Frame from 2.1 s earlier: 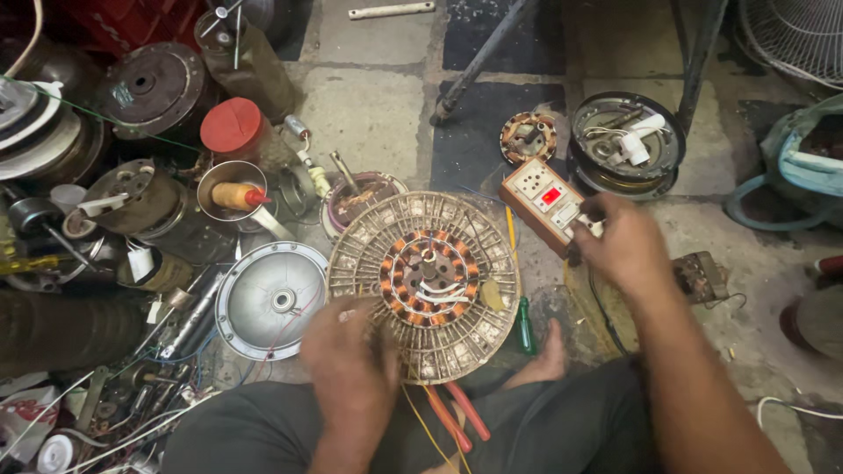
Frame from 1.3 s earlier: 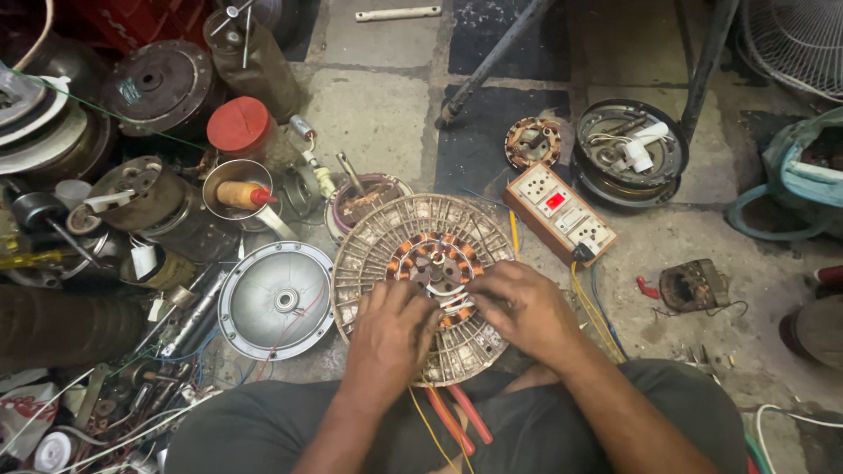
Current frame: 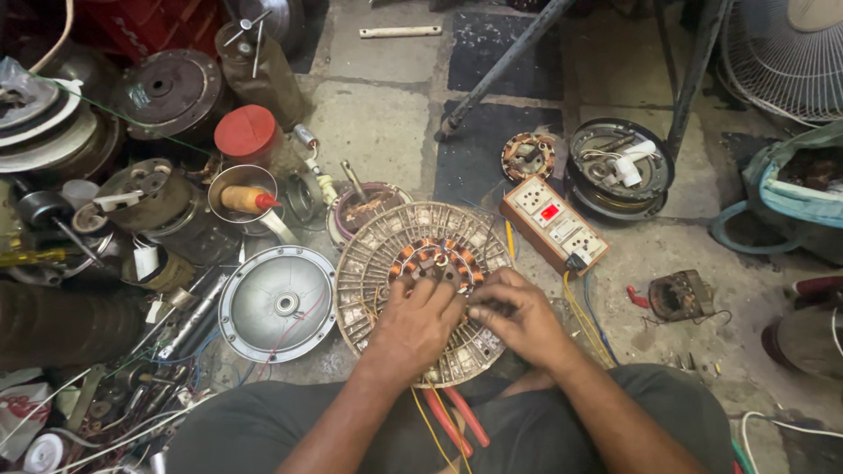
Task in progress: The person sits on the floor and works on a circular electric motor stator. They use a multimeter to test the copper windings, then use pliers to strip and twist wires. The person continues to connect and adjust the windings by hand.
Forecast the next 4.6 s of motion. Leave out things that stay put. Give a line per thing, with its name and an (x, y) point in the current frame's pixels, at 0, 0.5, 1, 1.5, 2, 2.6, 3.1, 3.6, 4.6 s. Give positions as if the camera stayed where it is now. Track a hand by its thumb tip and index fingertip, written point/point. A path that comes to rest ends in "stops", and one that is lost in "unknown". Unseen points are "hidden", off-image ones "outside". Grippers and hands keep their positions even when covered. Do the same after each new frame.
black electrical plug: (576, 263) (576, 263) (576, 263) (576, 263) (576, 263) (606, 229) (599, 229) (603, 242) (603, 242)
yellow test lead wire: (429, 427) (429, 427) (429, 427) (428, 387) (335, 373) (346, 343) (346, 348) (424, 365) (383, 348)
yellow test lead wire: (456, 438) (456, 438) (456, 438) (445, 405) (342, 366) (356, 340) (353, 345) (447, 384) (546, 364)
left hand: (448, 318)/(457, 298) (430, 313)/(443, 289) (426, 316)/(441, 296) (434, 421)/(421, 389) (348, 370)/(357, 370) (358, 369)/(356, 360) (346, 374)/(353, 365) (426, 377)/(425, 371) (379, 340)/(372, 327)
right hand: (473, 317)/(472, 301) (464, 317)/(467, 301) (473, 310)/(475, 303) (448, 432)/(447, 395) (516, 353)/(521, 336) (619, 230)/(621, 224) (619, 232)/(610, 223) (489, 386)/(476, 367) (546, 365)/(549, 361)

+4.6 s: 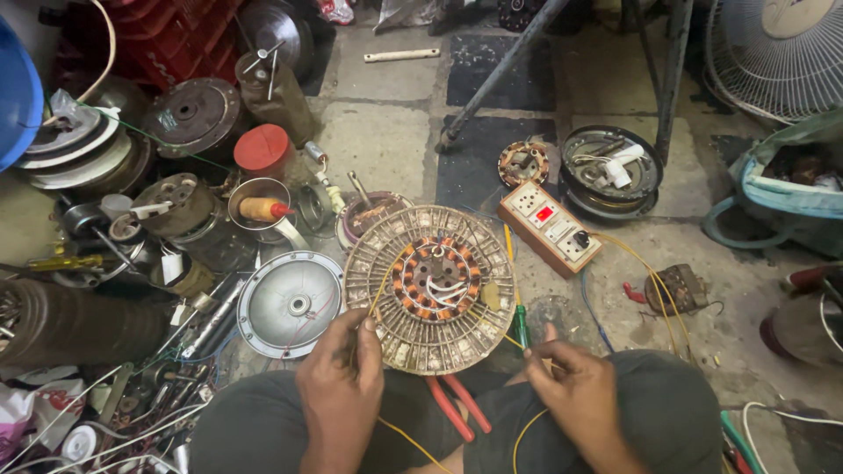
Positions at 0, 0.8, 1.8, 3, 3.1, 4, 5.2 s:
yellow test lead wire: (365, 323) (365, 321) (397, 316) (397, 320) (398, 320) (398, 321) (388, 301)
left hand: (368, 326)/(363, 315) (367, 328)/(360, 315) (399, 326)/(395, 308) (398, 331)/(393, 313) (397, 331)/(392, 313) (397, 333)/(393, 317) (392, 308)/(386, 295)

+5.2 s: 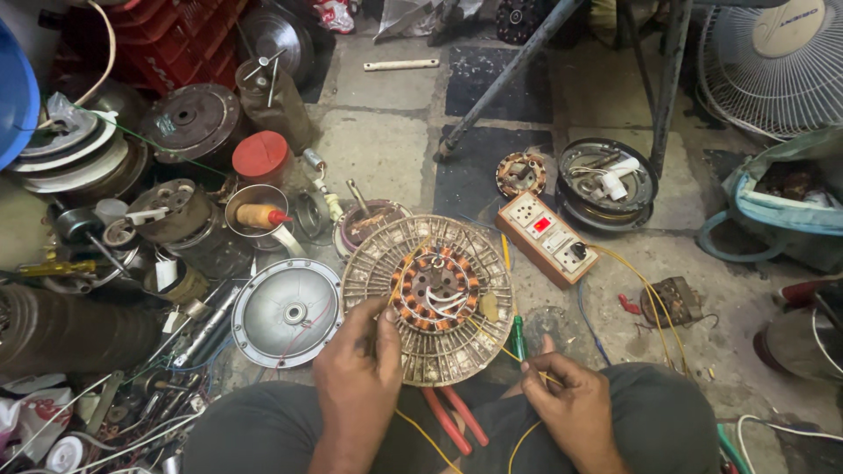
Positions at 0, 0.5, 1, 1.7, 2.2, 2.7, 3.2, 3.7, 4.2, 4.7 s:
yellow test lead wire: (386, 309) (374, 319) (366, 328) (369, 337) (372, 336) (373, 334) (370, 334) (369, 335) stops
left hand: (390, 316)/(384, 303) (382, 329)/(377, 313) (368, 341)/(361, 326) (370, 348)/(363, 333) (372, 347)/(365, 331) (371, 345)/(366, 330) (371, 344)/(363, 330) (370, 347)/(363, 331) stops

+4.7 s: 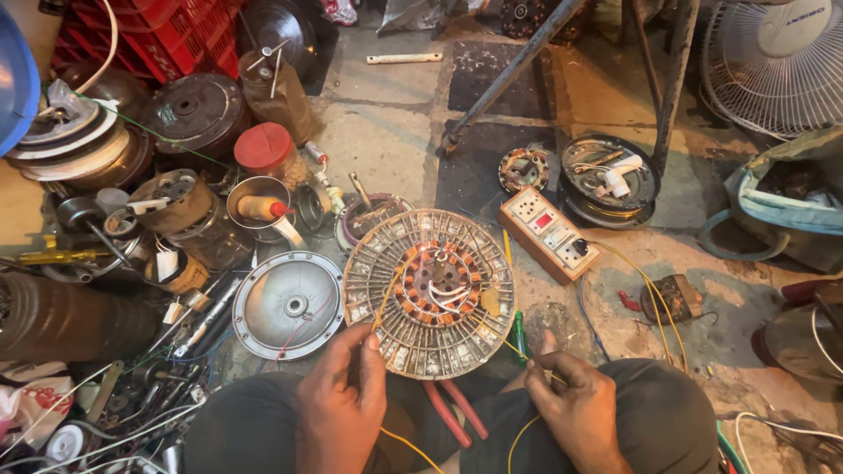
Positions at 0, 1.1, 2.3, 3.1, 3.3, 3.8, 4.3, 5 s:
black electrical plug: (580, 246) (580, 246) (580, 246) (583, 237) (600, 243) (613, 272) stops
yellow test lead wire: (373, 332) (398, 318) (418, 372) (357, 349) (355, 355) (346, 348) stops
yellow test lead wire: (531, 362) (531, 362) (442, 395) (363, 344) (362, 351) (349, 341) stops
left hand: (374, 342)/(366, 327) (398, 333)/(392, 316) (414, 378)/(413, 368) (360, 352)/(357, 347) (359, 358)/(345, 346) (424, 325)/(422, 301) (437, 290)/(437, 278) (430, 297)/(432, 293)
right hand: (531, 367)/(535, 363) (534, 368)/(537, 363) (453, 399)/(458, 383) (577, 245)/(589, 232) (595, 245)/(610, 239) (488, 291)/(479, 273) (474, 268)/(470, 257) (458, 285)/(458, 279)

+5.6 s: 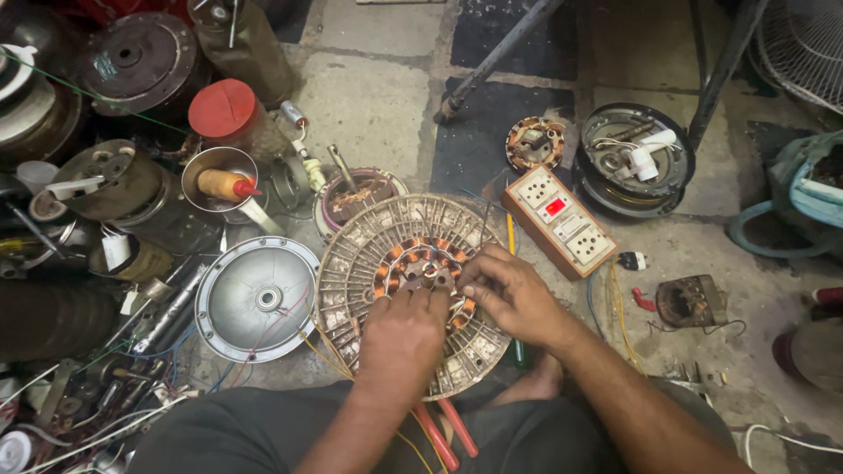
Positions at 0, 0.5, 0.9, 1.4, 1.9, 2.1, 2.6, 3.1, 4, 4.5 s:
left hand: (431, 318)/(436, 297) (442, 315)/(444, 295) (434, 326)/(440, 296) (436, 325)/(448, 294) (435, 326)/(446, 297) (440, 326)/(445, 298) (434, 320)/(446, 294) (450, 320)/(455, 299) (439, 322)/(442, 301) (443, 314)/(445, 291)

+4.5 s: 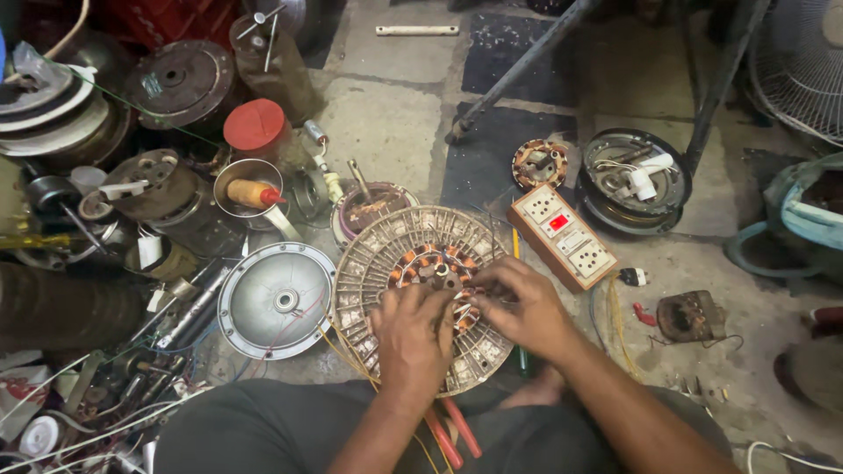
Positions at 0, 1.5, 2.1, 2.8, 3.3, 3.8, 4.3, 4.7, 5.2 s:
copper-wound motor stator: (435, 290) (431, 278) stops
left hand: (449, 312)/(452, 290) (461, 310)/(464, 284) (467, 313)/(470, 291) stops
right hand: (475, 300)/(476, 279) (492, 294)/(490, 298) (499, 301)/(494, 298) (492, 288)/(491, 286) (490, 305)/(495, 297) (498, 295)/(495, 298) (500, 292)/(501, 303) (486, 308)/(490, 293) (498, 304)/(499, 302)

